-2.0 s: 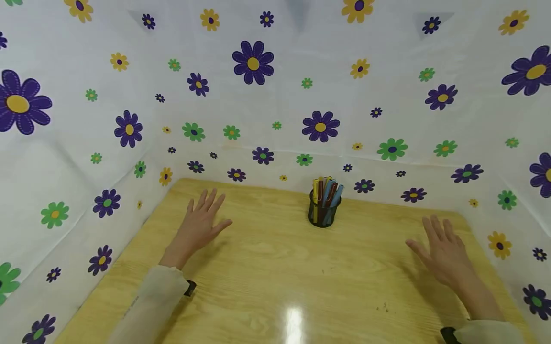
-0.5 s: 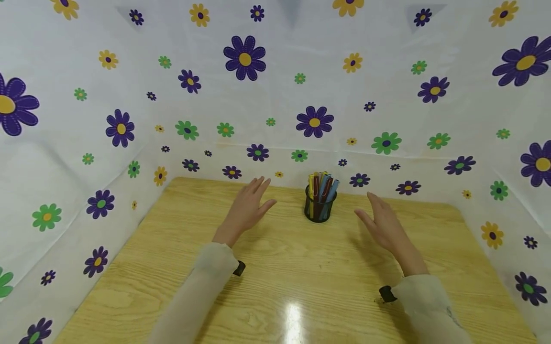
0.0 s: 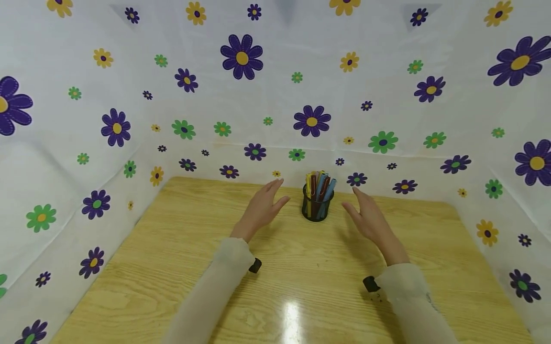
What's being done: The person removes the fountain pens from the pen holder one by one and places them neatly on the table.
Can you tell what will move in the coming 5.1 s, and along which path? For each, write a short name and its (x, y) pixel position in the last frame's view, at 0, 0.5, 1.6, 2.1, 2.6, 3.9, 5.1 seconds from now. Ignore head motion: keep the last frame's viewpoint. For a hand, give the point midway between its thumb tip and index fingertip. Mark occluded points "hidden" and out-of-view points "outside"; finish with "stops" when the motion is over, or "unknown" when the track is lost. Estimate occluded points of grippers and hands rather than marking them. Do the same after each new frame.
black mesh pen holder: (316, 204) (316, 204) (316, 205) (315, 206) (313, 210) (299, 228) (289, 240)
blue fountain pen: (325, 197) (325, 197) (328, 193) (327, 194) (324, 199) (309, 217) (299, 228)
dark red fountain pen: (321, 196) (321, 196) (321, 195) (320, 196) (318, 200) (304, 218) (294, 228)
left hand: (287, 188) (296, 187) (309, 187) (308, 187) (306, 191) (291, 209) (281, 221)
right hand: (348, 193) (338, 190) (327, 190) (327, 191) (323, 196) (309, 214) (300, 224)

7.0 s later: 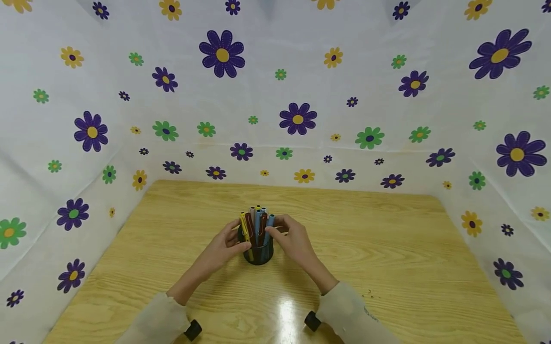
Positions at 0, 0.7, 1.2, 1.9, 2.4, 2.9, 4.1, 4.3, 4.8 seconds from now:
blue fountain pen: (267, 233) (269, 231) (277, 223) (301, 211) (316, 216) (308, 226) (287, 246) (287, 248) (286, 252)
right hand: (269, 223) (272, 221) (283, 211) (309, 200) (324, 203) (314, 211) (289, 228) (288, 230) (288, 235)

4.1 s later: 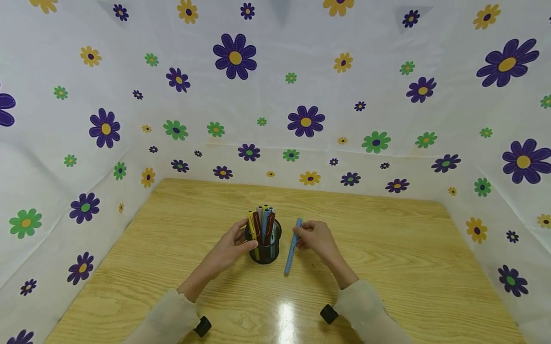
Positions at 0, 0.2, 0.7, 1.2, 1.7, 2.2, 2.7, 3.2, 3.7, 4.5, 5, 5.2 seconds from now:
dark red fountain pen: (269, 232) (269, 232) (269, 232) (269, 232) (269, 232) (269, 232) (269, 232) (269, 232) (269, 232) (273, 228) (290, 217) (298, 215)
right hand: (295, 228) (294, 230) (294, 236) (294, 237) (295, 238) (295, 238) (295, 227) (283, 219) (272, 218) (276, 214) (299, 204) (309, 201)

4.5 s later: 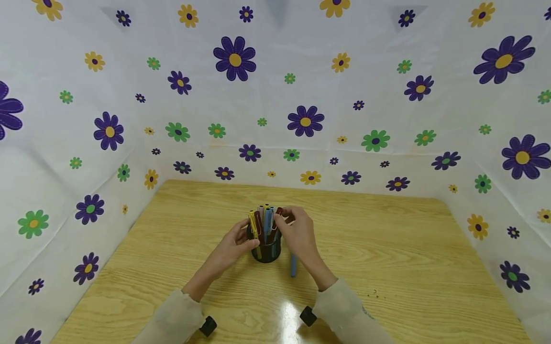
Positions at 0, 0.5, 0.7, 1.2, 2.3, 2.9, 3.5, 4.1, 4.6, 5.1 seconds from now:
dark red fountain pen: (274, 227) (290, 216) (298, 214) (324, 215) (327, 239) (315, 247) (307, 251) (304, 254) stops
right hand: (277, 213) (299, 202) (309, 200) (334, 198) (333, 217) (320, 225) (310, 229) stops

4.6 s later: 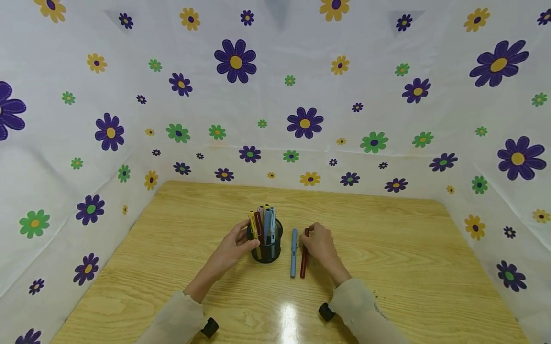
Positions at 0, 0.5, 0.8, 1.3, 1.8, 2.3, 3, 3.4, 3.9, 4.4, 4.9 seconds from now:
pale blue fountain pen: (273, 227) (273, 227) (273, 227) (273, 227) (273, 227) (272, 229) (274, 227) (286, 218) (303, 211) (329, 215) (333, 225)
right hand: (306, 230) (306, 230) (303, 225) (283, 214) (273, 215) (272, 216) (277, 212) (296, 203) (316, 199) (338, 200) (340, 210)

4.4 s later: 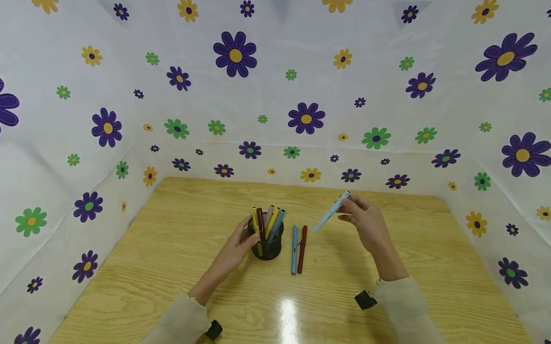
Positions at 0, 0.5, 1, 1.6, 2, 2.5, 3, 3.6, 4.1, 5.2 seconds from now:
pale blue fountain pen: (331, 212) (335, 222) (326, 234) (320, 242) (317, 246) (313, 248) (311, 249) stops
right hand: (339, 197) (341, 207) (334, 216) (327, 222) (322, 226) (318, 228) (315, 229) (314, 229) (315, 229) (298, 219)

